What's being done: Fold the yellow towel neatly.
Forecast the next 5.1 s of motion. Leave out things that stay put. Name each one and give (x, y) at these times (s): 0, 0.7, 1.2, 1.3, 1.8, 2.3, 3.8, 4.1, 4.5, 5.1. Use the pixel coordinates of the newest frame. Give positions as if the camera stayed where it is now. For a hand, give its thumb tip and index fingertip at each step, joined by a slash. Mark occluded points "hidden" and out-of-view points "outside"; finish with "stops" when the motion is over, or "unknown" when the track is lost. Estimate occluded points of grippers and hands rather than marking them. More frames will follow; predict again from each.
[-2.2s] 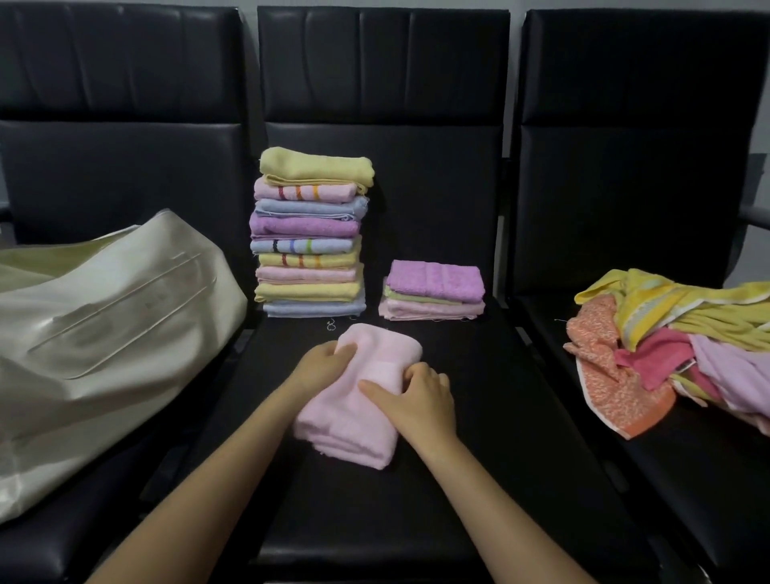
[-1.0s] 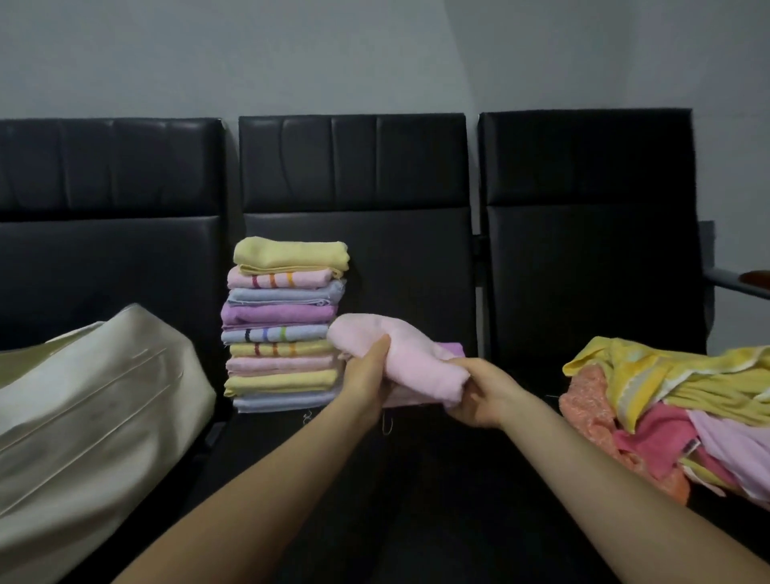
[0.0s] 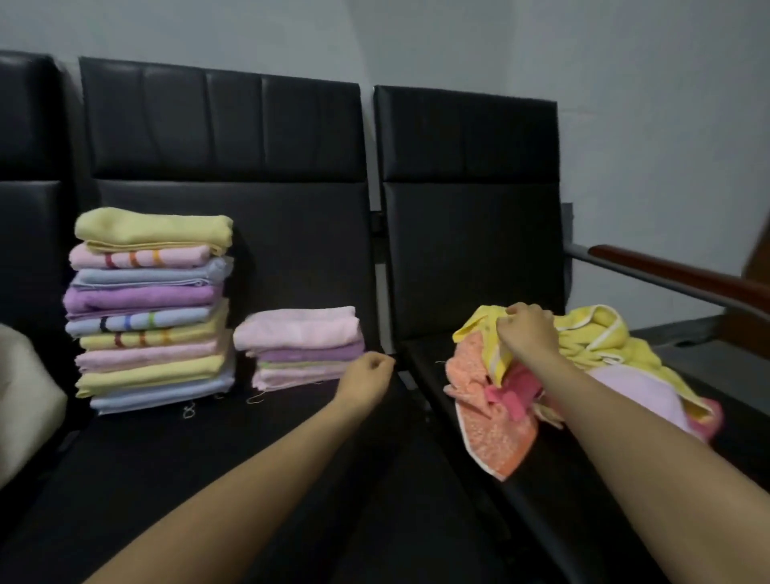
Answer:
yellow towel with patterned border: (577, 337) (591, 337) (552, 224) (521, 182) (169, 343) (205, 317) (222, 502) (240, 554) (243, 563) (258, 571)
left hand: (389, 363)/(394, 367) (478, 385)/(483, 390) (417, 243)/(456, 268) (368, 169)/(421, 207) (125, 148)/(219, 208) (161, 174)/(179, 166) (77, 433)/(73, 475) (137, 514)/(119, 578) (148, 495)/(138, 504) (145, 463)/(130, 500)
right hand: (502, 318)/(510, 311) (544, 326)/(539, 333) (541, 29)/(520, 45) outside (264, 48)/(231, 52) (328, 161)/(332, 155) (365, 415)/(352, 413) (339, 444)/(342, 459) (353, 482)/(346, 478) (336, 405)/(357, 436)

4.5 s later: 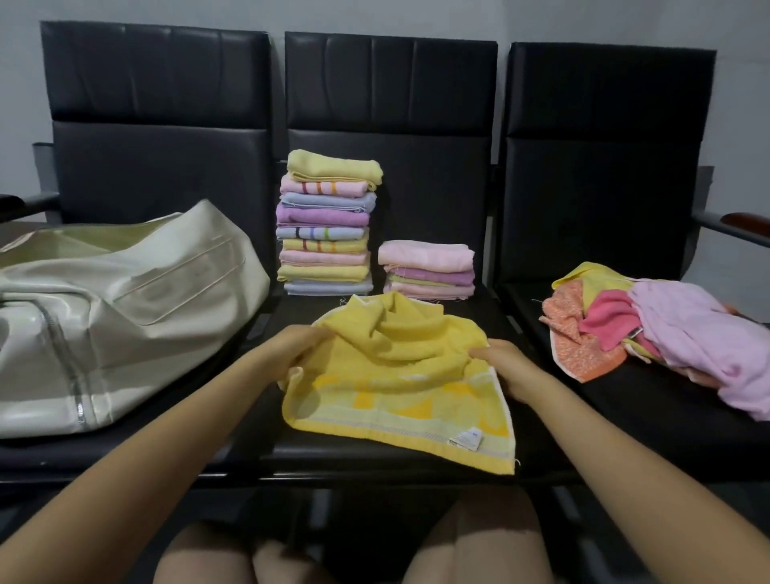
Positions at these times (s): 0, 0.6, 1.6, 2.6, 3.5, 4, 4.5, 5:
yellow towel with patterned border: (399, 376) (406, 387) (395, 384) (387, 386) (393, 399) (395, 386) (398, 401) (388, 394)
left hand: (340, 332)/(326, 342) (336, 315)/(325, 336) (289, 310)/(298, 315) (320, 278)/(323, 286) (375, 332)/(363, 318) (347, 281)/(332, 284) (358, 319)/(346, 302) (307, 297)/(298, 297)
right hand: (467, 355)/(461, 352) (456, 306)/(469, 331) (412, 335)/(429, 346) (427, 295)/(422, 293) (436, 310)/(431, 315) (454, 291)/(449, 292) (466, 316)/(468, 320) (465, 300)/(477, 296)

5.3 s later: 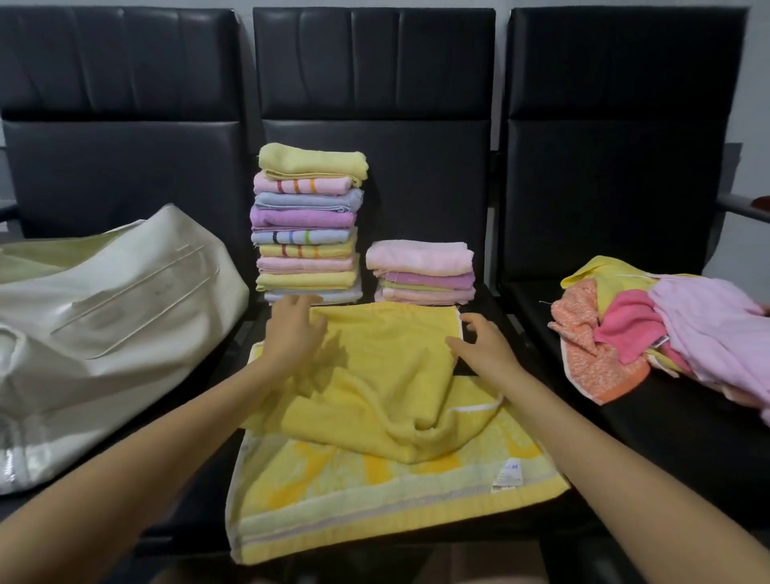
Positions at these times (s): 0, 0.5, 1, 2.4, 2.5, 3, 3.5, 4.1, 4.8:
yellow towel with patterned border: (385, 421) (369, 416) (353, 431) (375, 397) (372, 397) (370, 390) (371, 383) (383, 273) (386, 417)
left hand: (321, 315)/(316, 300) (342, 558)/(347, 492) (318, 478)/(325, 485) (320, 342)/(315, 350) (319, 341)/(313, 345) (309, 333)/(301, 331) (297, 304)/(299, 308) (212, 137)/(223, 144) (297, 315)/(288, 317)
right hand: (446, 339)/(459, 317) (405, 549)/(391, 480) (387, 458)/(395, 462) (454, 339)/(458, 336) (456, 338)/(462, 333) (458, 341)/(460, 334) (467, 328)/(469, 331) (522, 116)/(520, 116) (485, 301)/(487, 313)

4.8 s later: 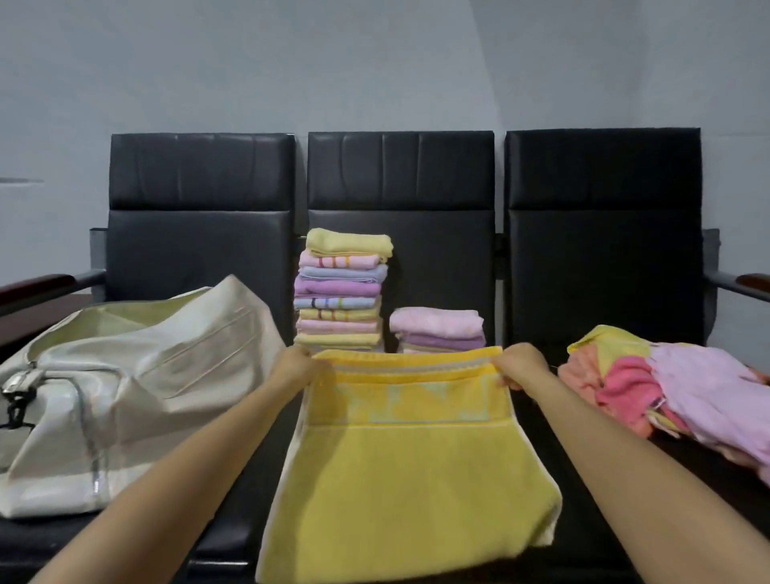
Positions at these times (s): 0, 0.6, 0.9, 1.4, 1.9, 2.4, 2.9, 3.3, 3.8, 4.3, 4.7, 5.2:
yellow towel with patterned border: (407, 464) (404, 467) (398, 465) (396, 441) (402, 449) (399, 454) (400, 431) (408, 433) (409, 460) (405, 420) stops
left hand: (332, 367)/(325, 369) (325, 367)/(319, 366) (338, 373)/(321, 355) (421, 486)/(423, 469) (420, 492)/(423, 470) (395, 547)/(402, 510) (385, 473)/(364, 450) (311, 441)/(298, 461) (308, 427)/(313, 429) (317, 373)/(321, 384) (317, 387)/(314, 382) (427, 428)/(421, 404)
right hand: (493, 360)/(496, 371) (474, 370)/(476, 378) (477, 382)/(489, 371) (498, 455)/(502, 428) (524, 466)/(515, 447) (460, 551)/(453, 512) (505, 443)/(498, 448) (519, 435)/(507, 434) (533, 432)/(537, 452) (493, 376)/(490, 381) (487, 392)/(497, 390) (482, 412)/(492, 421)

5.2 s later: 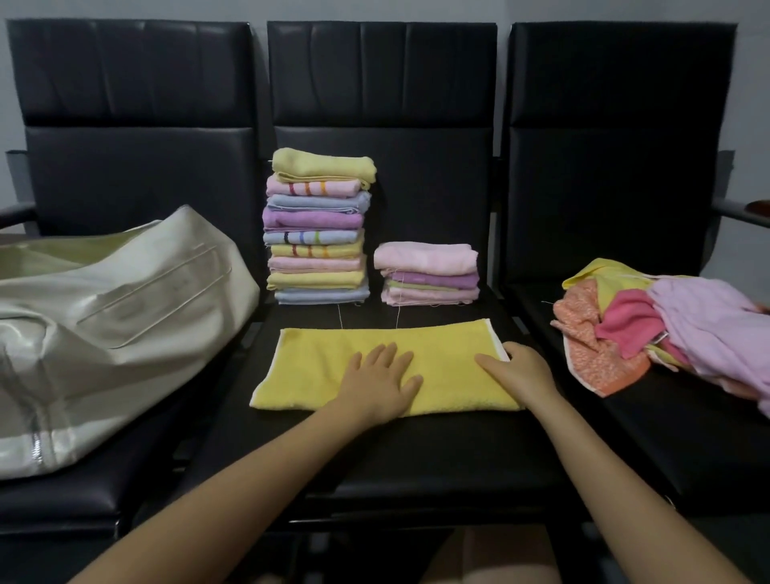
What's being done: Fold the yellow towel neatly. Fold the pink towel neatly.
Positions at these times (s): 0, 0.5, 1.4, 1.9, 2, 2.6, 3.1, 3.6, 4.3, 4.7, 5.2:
yellow towel with patterned border: (387, 365) (367, 370) (360, 373) (389, 362) (375, 365) (342, 367) (345, 368) (389, 344) (426, 210) (425, 247) (426, 241)
left hand: (416, 371)/(410, 346) (358, 326)/(368, 322) (369, 355)/(363, 333) (361, 327)/(382, 331) (355, 323)/(381, 337) (325, 350)/(313, 335) (306, 356)/(308, 355) (362, 318)/(372, 329) (398, 215)/(362, 201) (389, 256)/(385, 250) (484, 281)/(492, 280)
right hand: (476, 353)/(485, 361) (411, 308)/(404, 314) (402, 354)/(432, 329) (410, 312)/(412, 319) (388, 323)/(377, 333) (339, 365)/(353, 331) (343, 360)/(358, 360) (397, 330)/(390, 322) (462, 210)/(477, 197) (447, 257)/(449, 256) (577, 282)/(567, 279)

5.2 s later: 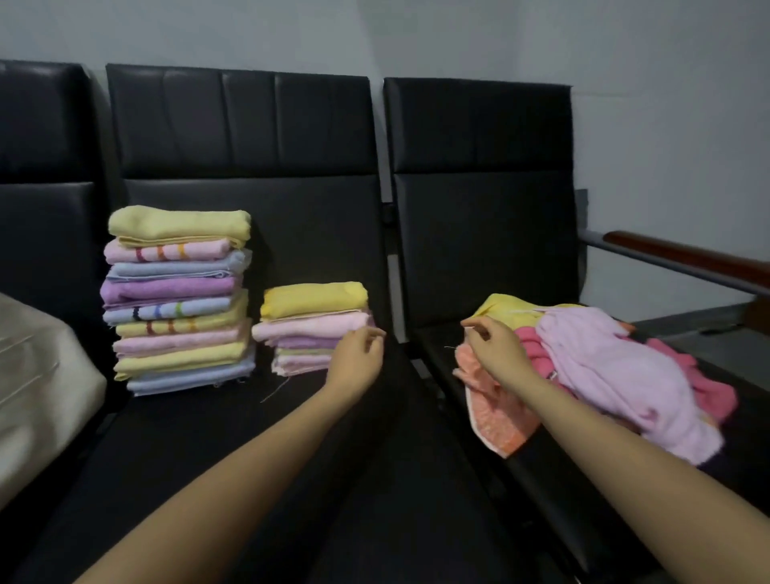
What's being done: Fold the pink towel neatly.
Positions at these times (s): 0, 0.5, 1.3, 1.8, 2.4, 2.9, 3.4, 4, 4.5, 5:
pink towel with orange and red stripes: (626, 376) (639, 373) (706, 283) (326, 353) (217, 477) (222, 482) (230, 498) (206, 482) (184, 561) outside
left hand: (377, 340)/(387, 337) (526, 391)/(522, 381) (522, 313)/(546, 335) (306, 200)/(344, 234) (131, 426)/(155, 422) (170, 475)/(161, 501) (162, 469)/(163, 500) (113, 419)/(134, 415) (82, 459)/(112, 463) (122, 545)/(127, 525)
right hand: (469, 331)/(460, 328) (585, 355)/(591, 356) (711, 80)/(652, 116) (396, 82)/(378, 97) (309, 417)/(319, 437) (291, 438)/(301, 454) (282, 447)/(301, 461) (357, 342)/(350, 351) (371, 386)/(356, 373) (409, 464)/(408, 485)

